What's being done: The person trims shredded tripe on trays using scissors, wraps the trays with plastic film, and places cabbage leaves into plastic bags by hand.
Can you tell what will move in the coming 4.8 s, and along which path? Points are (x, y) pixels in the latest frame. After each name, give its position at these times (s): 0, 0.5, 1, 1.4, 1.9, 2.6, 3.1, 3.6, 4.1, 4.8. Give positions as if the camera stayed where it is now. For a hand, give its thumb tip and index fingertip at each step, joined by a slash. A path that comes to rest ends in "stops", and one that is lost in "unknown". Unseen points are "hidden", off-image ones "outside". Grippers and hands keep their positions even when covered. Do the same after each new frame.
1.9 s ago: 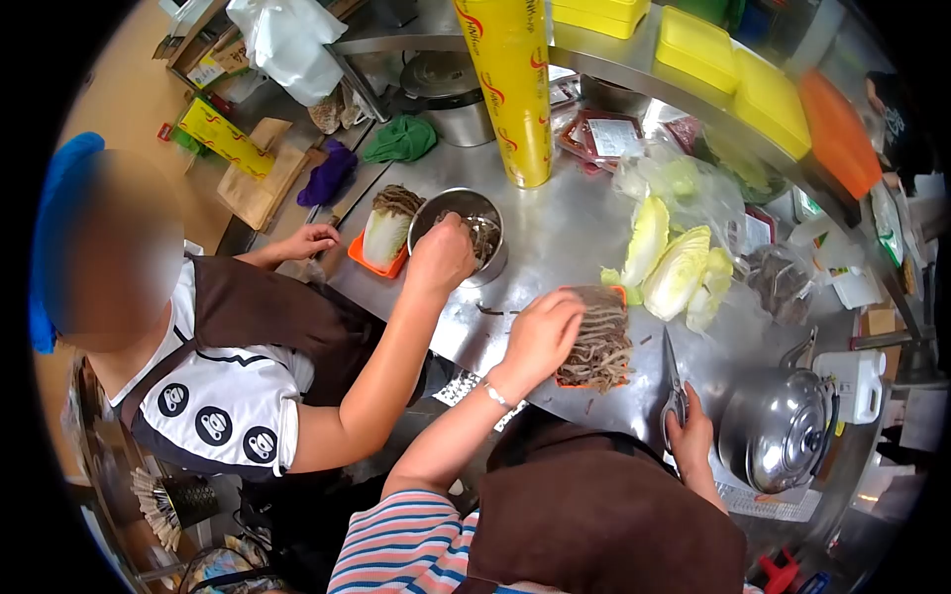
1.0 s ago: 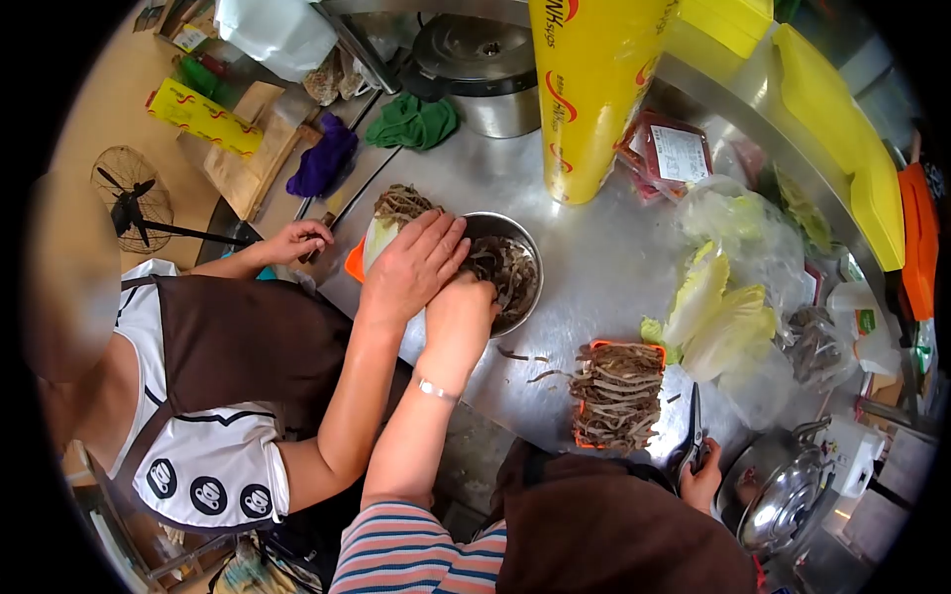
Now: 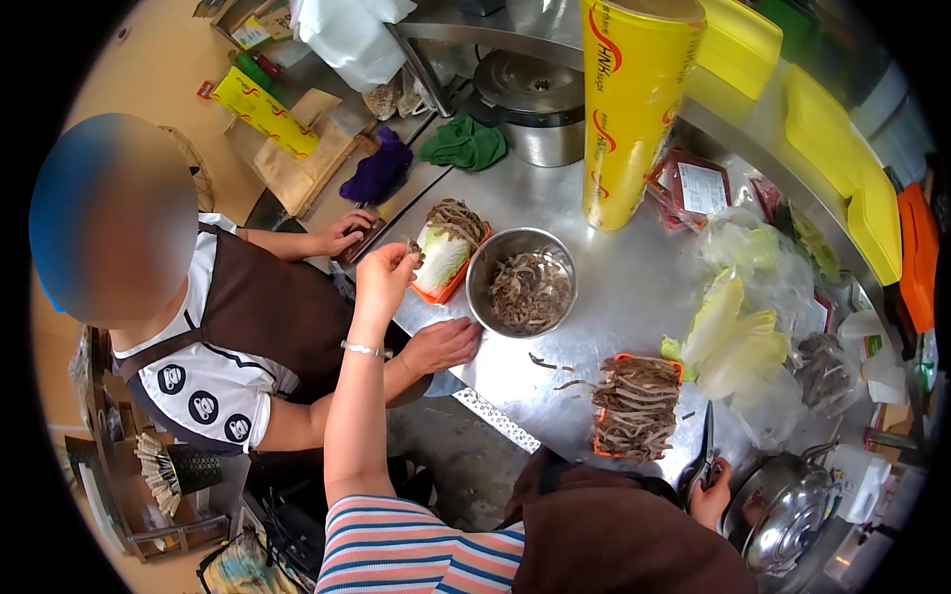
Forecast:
handful of tripe shreds: hidden hidden (540, 287) (518, 278) (522, 280) (533, 286) (441, 261) (426, 258) (413, 259) (415, 262)
left hand: (419, 255)/(420, 256) (406, 270)/(402, 255) (539, 316)/(557, 282) (511, 272)/(528, 255) (522, 259)/(528, 256) (526, 239)/(521, 276) (425, 225)/(434, 251) (413, 226)/(422, 236) (395, 261)/(397, 246) (397, 251)/(396, 235)

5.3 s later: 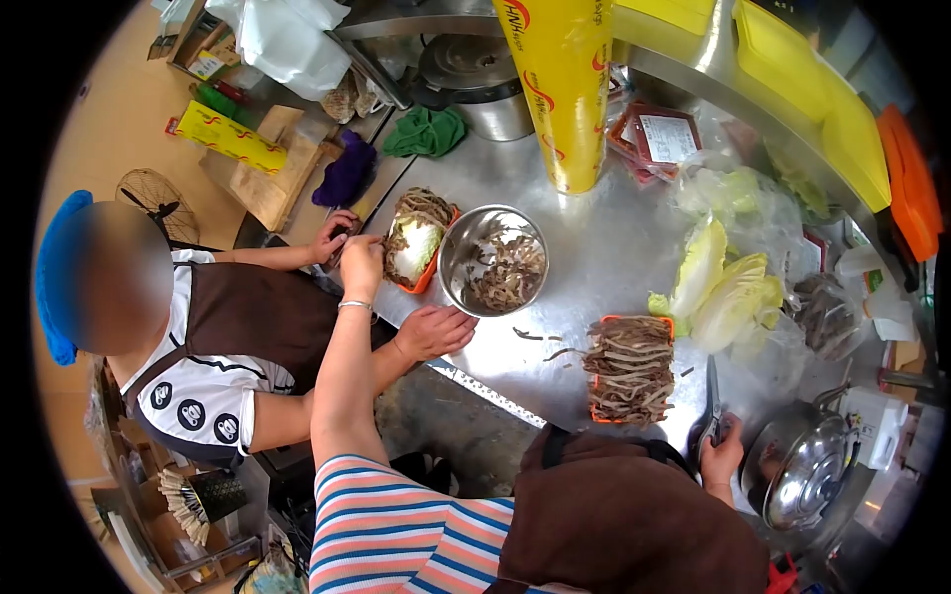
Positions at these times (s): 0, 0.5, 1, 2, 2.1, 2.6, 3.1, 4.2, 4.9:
clump of tripe shreds: hidden hidden (522, 274) (504, 245) (491, 243) (504, 255) (510, 261) (399, 263) hidden
left hand: (377, 245)/(376, 240) (470, 265)/(469, 244) (512, 277)/(520, 266) (494, 240)/(499, 227) (485, 234)/(495, 219) (502, 218)/(514, 222) (502, 215)/(512, 242) (394, 258)/(384, 247) (412, 212)/(407, 201)

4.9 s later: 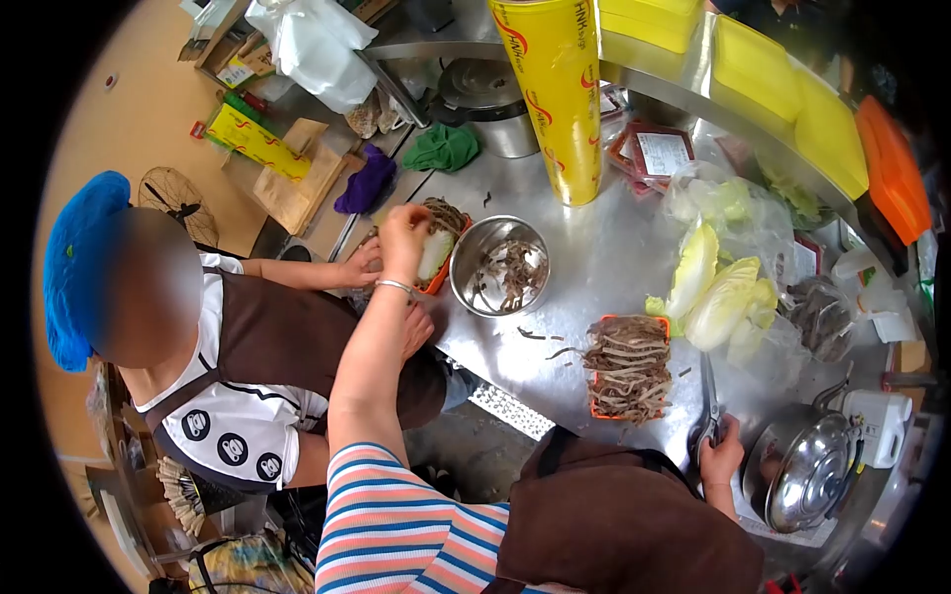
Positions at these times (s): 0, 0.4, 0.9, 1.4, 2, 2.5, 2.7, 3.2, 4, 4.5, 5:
metal scissors: (712, 407) (712, 407) (709, 408) (703, 450) (670, 459) (677, 461) (667, 455) (665, 443) (673, 413) (670, 426) (683, 453)
left hand: (427, 222)/(424, 212) (398, 268)/(400, 254) (556, 331)/(559, 298) (669, 407)/(679, 379) (646, 398)/(651, 396) unknown
right hand: (709, 437)/(724, 417) (708, 436)/(723, 416) (706, 439)/(722, 419) (695, 466)/(703, 445) (664, 474)/(673, 447) (671, 479)/(679, 453) (661, 468)/(671, 442) (660, 458)/(661, 437) (670, 422)/(677, 397) (665, 439)/(664, 421) (689, 469)/(675, 462)

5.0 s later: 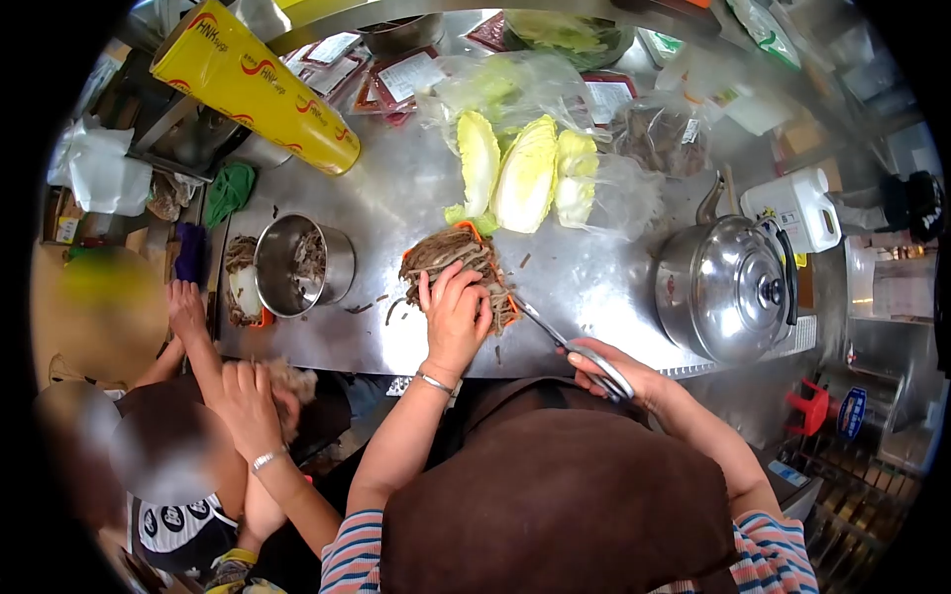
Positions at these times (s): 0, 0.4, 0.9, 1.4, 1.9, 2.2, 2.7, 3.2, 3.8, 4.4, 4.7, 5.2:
metal scissors: (559, 340) (525, 299) (564, 312) (579, 315) (502, 332) (480, 330) (484, 326) (486, 323) (509, 338) (539, 350) (550, 350) (566, 351)
orange tray heaped with shredded tripe: (458, 279) (455, 285) (454, 286) (455, 288) (476, 284) stops
left hand: (484, 301)/(483, 296) (483, 302)/(480, 296) (488, 303)/(485, 297) (424, 319)/(398, 307) (407, 316)/(406, 289) (406, 301)/(416, 277) (419, 299)/(427, 281) (428, 293)/(433, 283) (428, 309)/(440, 299) (443, 314)/(454, 308) (442, 313)/(453, 306) (426, 320)/(437, 310)
right hand: (569, 354)/(562, 353) (513, 307)/(515, 301) (569, 342)/(568, 321) (585, 345)/(583, 321) (515, 362)/(510, 332) (491, 359)/(488, 330) (492, 349)/(492, 328) (501, 350)/(502, 326) (516, 361)/(513, 339) (556, 377)/(553, 361) (558, 369)/(552, 348) (592, 378)/(583, 357)

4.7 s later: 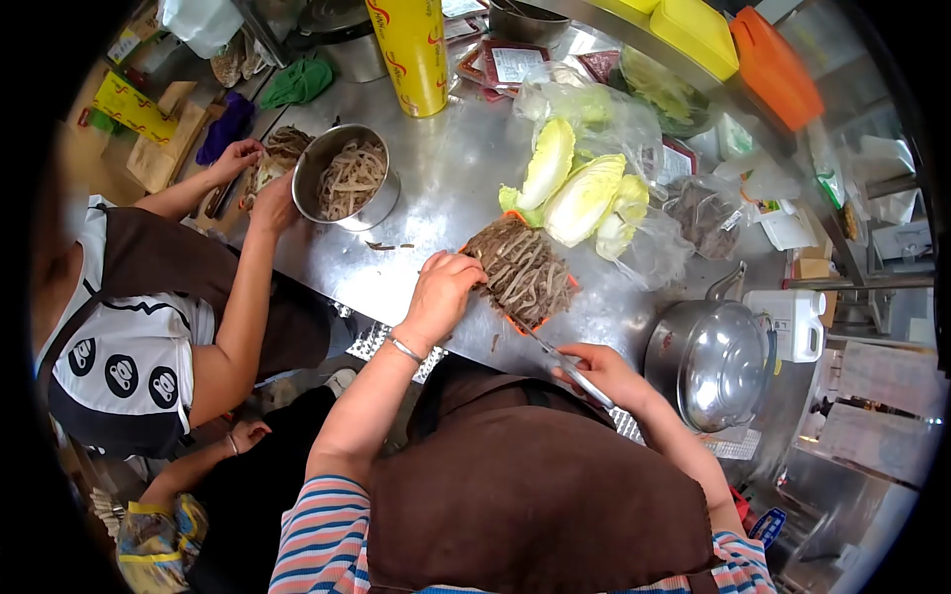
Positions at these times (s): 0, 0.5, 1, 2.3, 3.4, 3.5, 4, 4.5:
metal scissors: (553, 353) (576, 357) (531, 333) (557, 353) (603, 330) (619, 320) (611, 312) (605, 309)
long pale tripe strip: hidden hidden hidden hidden hidden hidden (355, 175) (345, 159)
left hand: (467, 281)/(480, 279) (453, 280)/(469, 275) (480, 301)/(466, 278) (475, 299)/(487, 289) (443, 294)/(438, 270) (436, 302)/(432, 283) (351, 194)/(351, 184) (331, 153)/(335, 154)
right hand: (556, 372)/(552, 353) (593, 387)/(585, 369) (530, 356)/(530, 339) (561, 369)/(557, 358) (591, 346)/(594, 313) (609, 344)/(618, 311) (610, 348)/(626, 310) (595, 318)/(600, 286)

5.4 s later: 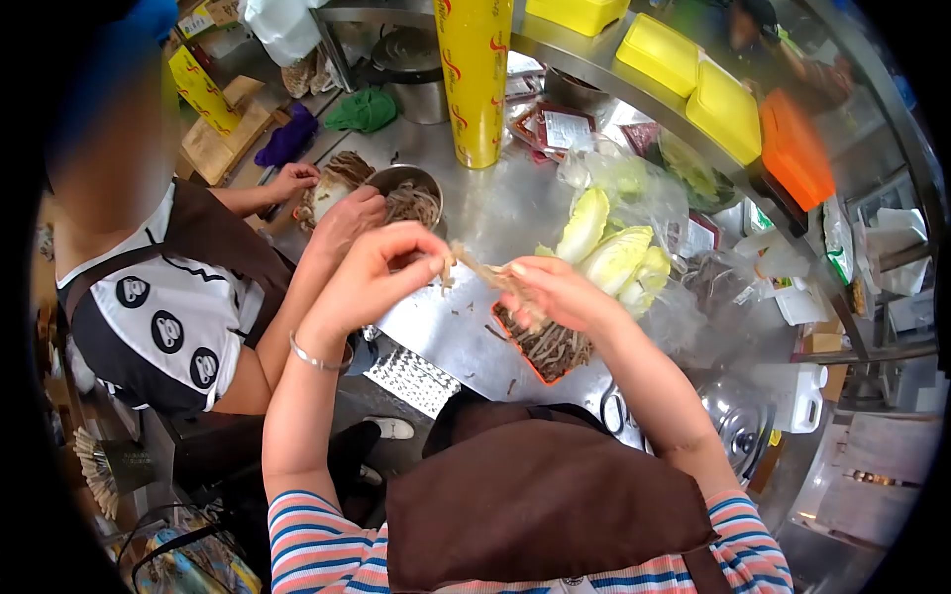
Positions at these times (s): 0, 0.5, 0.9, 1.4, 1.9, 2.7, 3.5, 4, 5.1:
long pale tripe strip: (473, 264) (543, 324) (530, 294) (527, 290) (528, 290) (530, 287) (528, 292) hidden hidden
left hand: (442, 269)/(444, 265) (506, 346)/(507, 340) (503, 317)/(499, 314) (500, 316)/(500, 312) (504, 317)/(503, 310) (505, 317)/(504, 312) (501, 319)/(501, 303) (513, 315)/(519, 305) (546, 294)/(549, 281)
right hand: (520, 267)/(492, 293) (582, 312)/(577, 305) (566, 281)/(564, 274) (560, 285)/(558, 278) (563, 287)/(562, 280) (563, 287)/(556, 282) (572, 293)/(563, 284) (550, 302)/(541, 296) (613, 386)/(616, 368)

